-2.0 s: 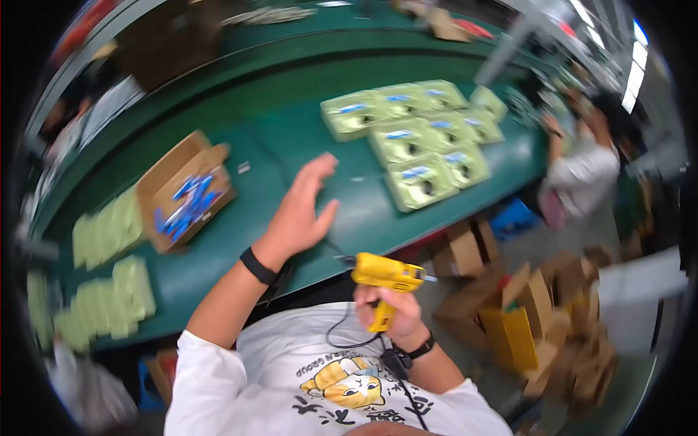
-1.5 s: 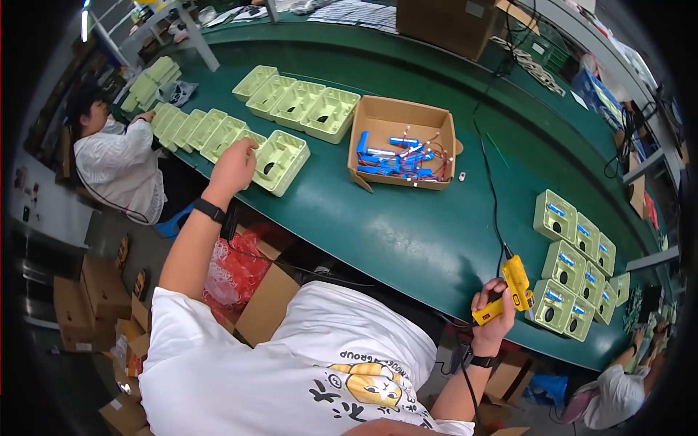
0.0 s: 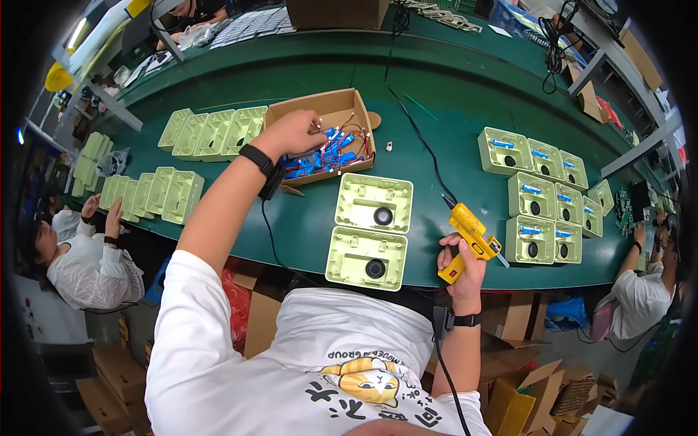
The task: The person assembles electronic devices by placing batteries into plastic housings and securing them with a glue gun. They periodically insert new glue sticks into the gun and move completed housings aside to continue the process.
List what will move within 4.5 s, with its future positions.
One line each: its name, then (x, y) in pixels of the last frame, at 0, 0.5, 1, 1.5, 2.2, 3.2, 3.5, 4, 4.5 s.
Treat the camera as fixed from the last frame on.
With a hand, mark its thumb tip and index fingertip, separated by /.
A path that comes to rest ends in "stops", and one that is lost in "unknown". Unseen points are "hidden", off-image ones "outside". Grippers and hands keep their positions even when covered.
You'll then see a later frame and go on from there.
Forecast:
yellow glue gun: (471, 232) (469, 237) (416, 260) (388, 251) (416, 278) (422, 282) (424, 284) (424, 289) (416, 285)
light green plastic housing: (366, 258) (366, 258) (366, 258) (366, 258) (372, 265) (380, 270) (382, 271) (380, 271) (374, 268)
blue battery with wire: hidden (321, 112) (271, 147) (300, 215) (332, 267) (375, 251) (382, 253) (382, 251) (375, 249)
blue battery with wire: hidden hidden (262, 163) (288, 230) (306, 214) stops
left hand: (319, 131)/(314, 120) (330, 123)/(317, 109) (278, 138)/(282, 136) (303, 221)/(301, 212) (349, 258)/(337, 261) (370, 257)/(371, 246) (373, 262)/(371, 255) (367, 262)/(362, 258) (354, 277)/(364, 250)
right hand: (463, 240)/(452, 240) (460, 247)/(450, 246) (405, 274)/(404, 261) (378, 268)/(385, 259) (406, 289)/(410, 287) (412, 292)/(415, 288) (412, 294)/(416, 293) stops

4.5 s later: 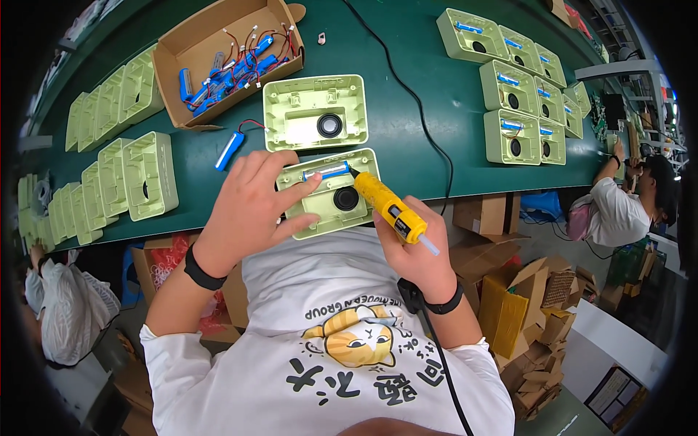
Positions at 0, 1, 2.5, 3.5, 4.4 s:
yellow glue gun: (387, 206) (404, 213) (385, 205) (386, 200) (380, 199)
light green plastic housing: (330, 194) (334, 200) (363, 194) stops
blue battery with wire: (326, 172) (328, 175) (349, 170) stops
left hand: (308, 214)/(312, 177) (317, 236)/(321, 187) (338, 228)/(323, 195) (334, 226)/(319, 189) (335, 226)/(317, 189)
right hand: (380, 219)/(386, 218) (390, 227)/(390, 224) (371, 225)/(373, 219) (374, 219)/(373, 215) (368, 218)/(369, 209)

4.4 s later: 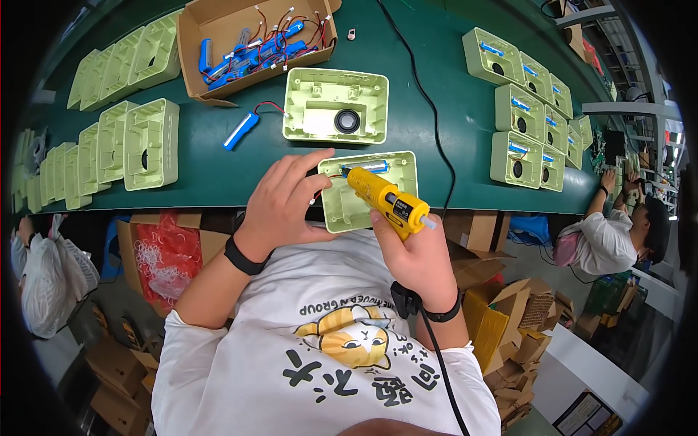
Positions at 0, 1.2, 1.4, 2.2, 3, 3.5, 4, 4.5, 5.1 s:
yellow glue gun: (386, 201) (476, 259) (475, 250) (369, 175) (395, 176) (378, 192) (387, 194) stops
light green plastic housing: (366, 192) (469, 110) (477, 98) (486, 100) stops
light green plastic housing: (336, 106) (336, 106) (336, 106) (336, 106) (336, 106) (327, 177) stops
blue battery with wire: (364, 168) (469, 98) (476, 87) (486, 89) stops
blue battery with wire: (241, 131) (241, 131) (241, 131) (241, 131) (249, 134) (313, 161) (320, 159) (330, 158) (329, 156)
left hand: (335, 222)/(325, 182) (444, 131)/(451, 99) (449, 111)/(461, 80) (280, 199)/(283, 179) (255, 143)/(241, 131) (315, 167)/(304, 156) (318, 167)/(312, 158) (324, 171)/(318, 160) (315, 177)/(312, 166)
right hand: (373, 218)/(374, 209) (466, 278)/(446, 268) (465, 265)/(445, 259) (358, 193)/(347, 178) (377, 189)/(368, 178) (368, 208)/(370, 206) (374, 210)/(373, 204) stops

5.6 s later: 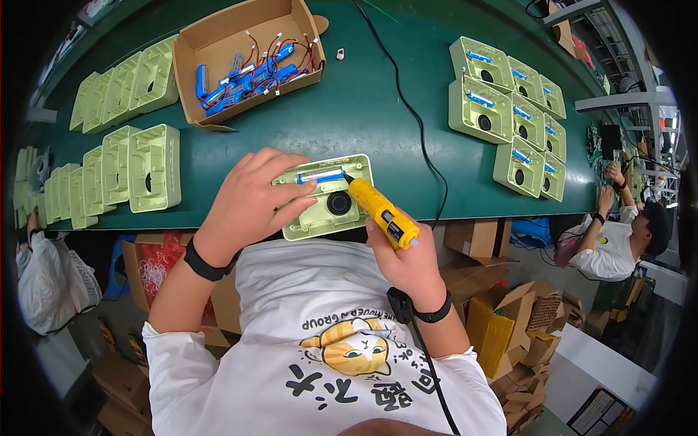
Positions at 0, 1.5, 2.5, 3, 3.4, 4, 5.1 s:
yellow glue gun: (382, 213) (382, 234) (391, 240) (391, 237) (442, 252) (472, 235) (450, 159)
light green plastic housing: (326, 197) (343, 217) (348, 217) (351, 217) (444, 164) (501, 164) (501, 164)
light green plastic housing: (117, 165) (117, 165) (117, 165) (117, 165) (117, 165) (117, 165) (241, 238)
light green plastic housing: (154, 168) (154, 168) (154, 168) (154, 168) (154, 168) (154, 168) (254, 166)
blue battery with wire: (321, 175) (337, 193) (344, 194) (348, 194) (444, 148) (503, 153) (503, 153)
left hand: (308, 200)/(304, 186) (321, 261)/(303, 187) unknown
right hand: (369, 227)/(372, 223) (373, 252)/(369, 245) (372, 260)/(367, 246) (381, 254)/(371, 229) (436, 272)/(416, 273) (466, 247)/(446, 246) (441, 167)/(427, 165)

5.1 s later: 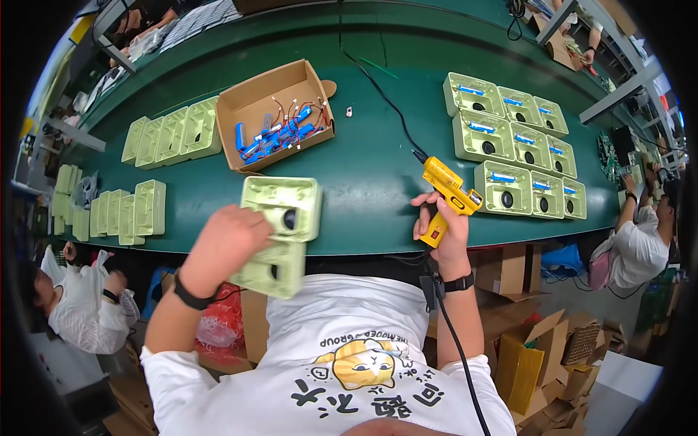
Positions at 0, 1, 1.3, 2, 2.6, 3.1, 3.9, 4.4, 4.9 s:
yellow glue gun: (448, 191) (444, 187) (443, 190) (367, 221) (378, 219) (385, 242) (395, 241) (400, 250) (393, 249)
light green plastic housing: (269, 265) (339, 228) (339, 228) (339, 228) (339, 228) (344, 232) stops
light green plastic housing: (281, 207) (345, 168) stops
blue battery with wire: hidden (298, 105) (268, 84) (245, 200) (265, 194) (325, 226) (344, 215) (350, 217) (341, 216)
blue battery with wire: hidden hidden (279, 115) (230, 218) (250, 209) (250, 214) stops
left hand: (266, 244)/(261, 235) (302, 115)/(291, 107) (284, 96)/(275, 97) (251, 205)/(244, 192) (277, 199)/(269, 184) (336, 226)/(331, 213) (336, 228)/(329, 219) (334, 231)/(337, 221) (328, 242)/(332, 221)
right hand: (441, 199)/(429, 199) (437, 196)/(426, 197) (435, 198)/(425, 199) (357, 238)/(355, 236) (365, 236)/(364, 236) (376, 259)/(380, 253) (382, 254)/(383, 252) (387, 263)/(386, 255) (382, 263)/(385, 256)

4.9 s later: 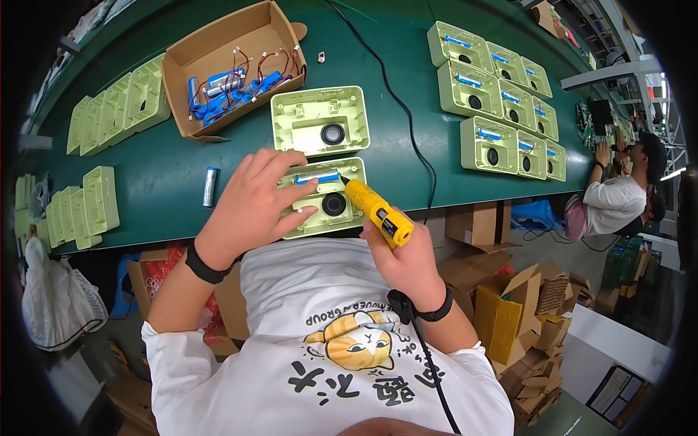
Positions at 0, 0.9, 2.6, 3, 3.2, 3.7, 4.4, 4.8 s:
yellow glue gun: (377, 211) (387, 215) (397, 236) (399, 234) (401, 232) (388, 228) (384, 227) (436, 230)
light green plastic housing: (324, 197) (327, 209) (351, 219) (349, 219) (348, 218) (344, 213) (344, 214) (379, 178)
blue battery with wire: (317, 178) (320, 186) (348, 193) (348, 193) (346, 193) (342, 188) (342, 189) (378, 159)
left hand: (304, 209)/(307, 185) (302, 224)/(320, 195) (336, 259)/(323, 199) (336, 258)/(324, 201) (334, 258)/(322, 198) (325, 252)/(310, 186) (324, 254)/(311, 191) (357, 223)/(349, 142)
right hand: (367, 228)/(367, 219) (371, 231)/(370, 225) (378, 255)/(372, 234) (378, 253)/(373, 236) (385, 248)/(377, 226) (372, 249)/(364, 234) (372, 248)/(361, 233) (432, 256)/(414, 260)

